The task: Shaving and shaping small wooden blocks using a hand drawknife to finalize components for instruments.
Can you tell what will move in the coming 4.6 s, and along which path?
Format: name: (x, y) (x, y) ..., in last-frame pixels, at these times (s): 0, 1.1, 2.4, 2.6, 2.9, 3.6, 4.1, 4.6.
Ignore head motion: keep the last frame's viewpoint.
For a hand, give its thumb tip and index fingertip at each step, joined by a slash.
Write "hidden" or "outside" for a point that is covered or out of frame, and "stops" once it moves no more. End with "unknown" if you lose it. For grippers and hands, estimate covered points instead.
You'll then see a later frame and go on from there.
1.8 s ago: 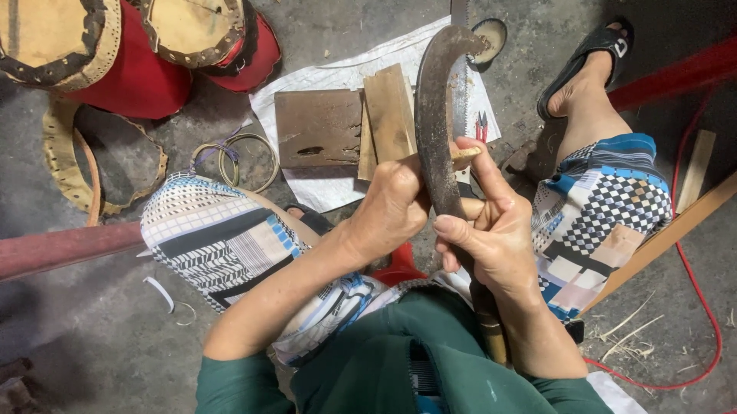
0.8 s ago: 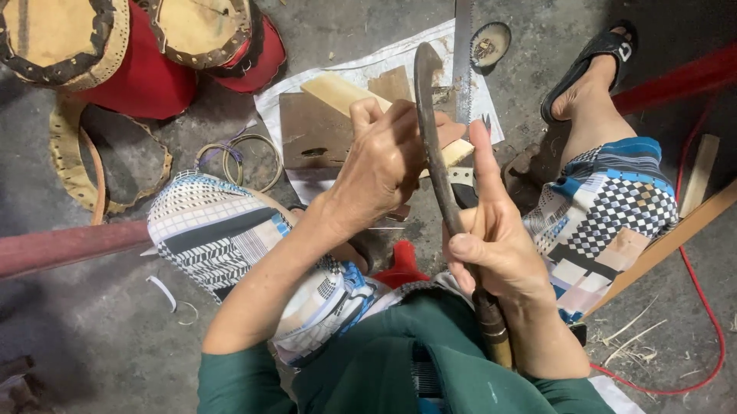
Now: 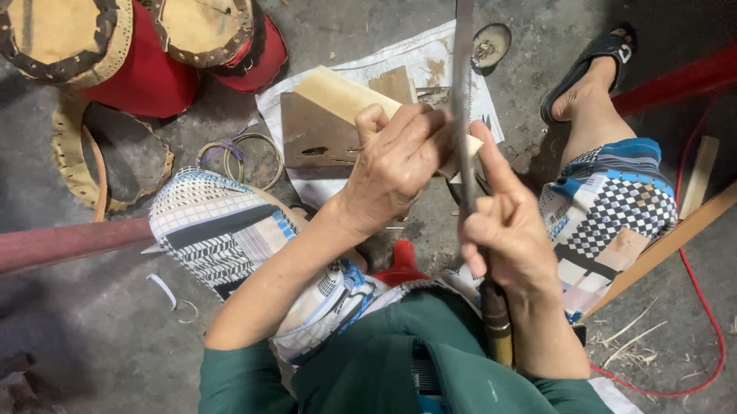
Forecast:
curved hooked knife with wooden handle: (469, 193) (504, 190) (489, 192) (466, 197) (448, 201) (459, 198) (458, 202) (471, 192)
flat pale wooden slat: (386, 120) (437, 137) (408, 195) (410, 198) (409, 199) (410, 208) (409, 208) (431, 171)
left hand: (452, 139)/(457, 135) (443, 135)/(461, 113) (431, 155)/(433, 123) (452, 153)/(455, 136) (423, 174)/(465, 140) (452, 173)/(473, 124) (471, 182)/(486, 145) (468, 186)/(478, 151)
right hand: (465, 224)/(480, 133) (501, 199)/(492, 127) (489, 212)/(485, 122) (465, 218)/(480, 123) (440, 220)/(475, 123) (444, 209)/(474, 130) (444, 226)/(484, 138) (458, 207)/(477, 141)

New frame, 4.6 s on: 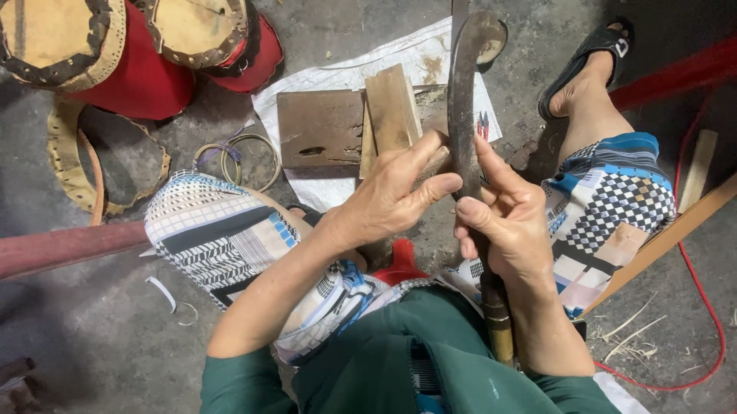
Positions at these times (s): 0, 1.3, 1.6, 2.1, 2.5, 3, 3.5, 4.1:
curved hooked knife with wooden handle: (469, 190) (449, 199) (466, 194) (460, 195) (451, 197) (461, 195) stops
flat pale wooden slat: (428, 170) (424, 168) (437, 170) (431, 172) (424, 172) (430, 175) (416, 195) (413, 202)
left hand: (465, 184)/(475, 149) (461, 216)/(459, 156) (467, 219)/(473, 150) (455, 196)/(456, 151) (468, 207)/(469, 138) (457, 187)/(456, 159) (473, 191)/(475, 127) (473, 185)/(457, 121)
right hand: (456, 205)/(474, 139) (444, 234)/(469, 138) (456, 218)/(471, 137) (453, 216)/(464, 149) (449, 234)/(467, 135) (451, 213)/(465, 148) (446, 231)/(472, 137) (451, 215)/(466, 150)

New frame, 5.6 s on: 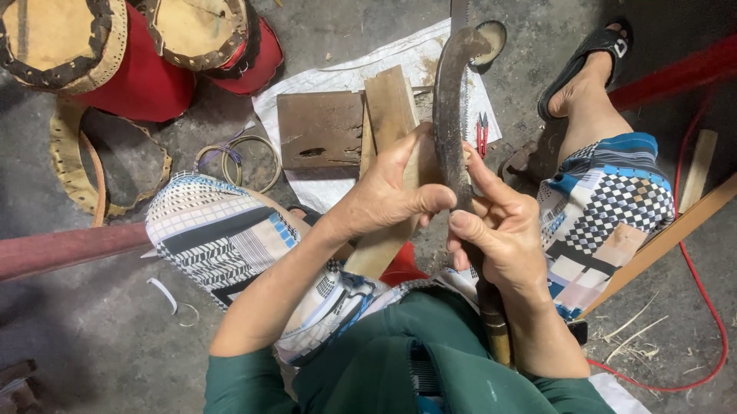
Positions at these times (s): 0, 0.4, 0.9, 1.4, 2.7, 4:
curved hooked knife with wooden handle: (461, 198) (475, 196) (448, 205) (464, 199) (460, 195) (454, 199)
flat pale wooden slat: (403, 207) (427, 165) (352, 121) (427, 148) (415, 202) (401, 196)
left hand: (472, 203)/(451, 120) (439, 163)/(454, 153) (426, 119)/(411, 111) (439, 145)/(437, 148) (447, 190)/(423, 112) (464, 180)/(449, 176)
right hand: (446, 214)/(465, 147) (475, 221)/(478, 136) (451, 235)/(450, 139) (460, 227)/(471, 127) (444, 201)/(480, 123) (439, 217)/(467, 139)

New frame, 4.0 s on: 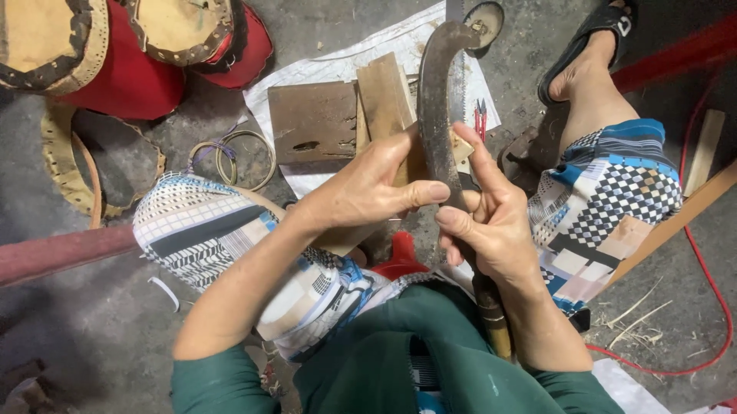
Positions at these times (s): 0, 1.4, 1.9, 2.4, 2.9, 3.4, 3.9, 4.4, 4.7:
curved hooked knife with wooden handle: (450, 193) (459, 188) (461, 184) (455, 190) (453, 191) (458, 191) (476, 186) (452, 191) (457, 195)
flat pale wooden slat: (394, 193) (403, 190) (412, 171) (393, 204) (391, 208) (382, 208) (421, 157) (425, 163) (384, 146)
left hand: (459, 175)/(443, 171) (470, 191)/(465, 158) (452, 189)/(446, 184) (457, 184)/(463, 156) (451, 182)/(456, 153) (449, 176)/(437, 163) (444, 174)/(465, 152) (420, 162)/(448, 148) (426, 147)/(439, 139)
right hand: (435, 213)/(463, 129) (443, 209)/(474, 126) (443, 198)/(462, 141) (436, 205)/(458, 133) (438, 213)/(466, 133) (441, 212)/(459, 138) (471, 195)/(473, 135) (442, 213)/(462, 128) (453, 226)/(471, 121)

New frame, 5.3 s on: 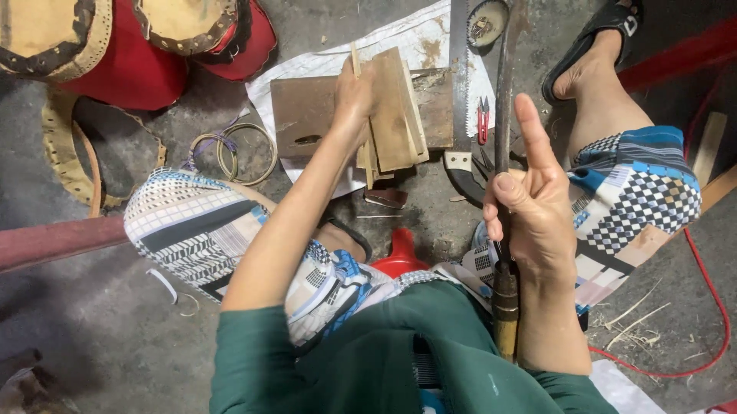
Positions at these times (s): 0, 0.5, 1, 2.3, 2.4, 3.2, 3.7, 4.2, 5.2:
curved hooked knife with wooden handle: (502, 173) (524, 185) (524, 180) hidden hidden hidden (509, 179) stops
stack of wooden slats: (394, 110) (388, 115) (382, 112) (397, 110) (397, 111) (389, 115) (399, 103) (403, 100) (364, 107)
left hand: (371, 64)/(349, 54) (393, 106)/(336, 84) (423, 107)/(391, 63) (400, 113)/(359, 80) (400, 112)/(359, 80) (382, 93)/(367, 82) (404, 109)/(380, 90) (413, 127)/(402, 72) (380, 120)/(351, 93)
right hand: (495, 180)/(524, 102) (523, 187)/(548, 119) (525, 182)/(551, 116) (647, 173)/(648, 179) (654, 173)/(656, 179) (542, 150)/(539, 119) (395, 119)/(415, 94) (388, 130)/(420, 59) (413, 118)/(423, 89)

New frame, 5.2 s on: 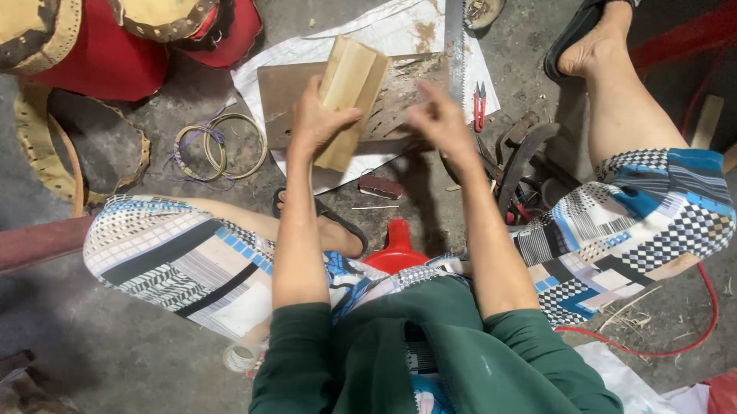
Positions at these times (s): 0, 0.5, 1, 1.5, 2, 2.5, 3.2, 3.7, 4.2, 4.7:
stack of wooden slats: (348, 103) (381, 105) (394, 103) (385, 107) (393, 110) (393, 100) (394, 99) (386, 94) (391, 112) (380, 112)
left hand: (365, 116)/(335, 87) (384, 134)/(368, 86) (403, 127)/(376, 67) (403, 127)/(376, 72) (408, 126)/(384, 77) (404, 116)/(377, 72) (401, 119)/(376, 69) (388, 90)/(395, 83) (366, 85)/(390, 100) (356, 87)/(391, 104)
right hand: (400, 116)/(412, 83) (430, 123)/(447, 69) (385, 139)/(409, 69) (369, 142)/(401, 61) (365, 132)/(393, 80) (364, 123)/(400, 68) (367, 121)/(385, 80) (417, 74)/(399, 75) (434, 80)/(416, 59) (368, 172)/(387, 67)

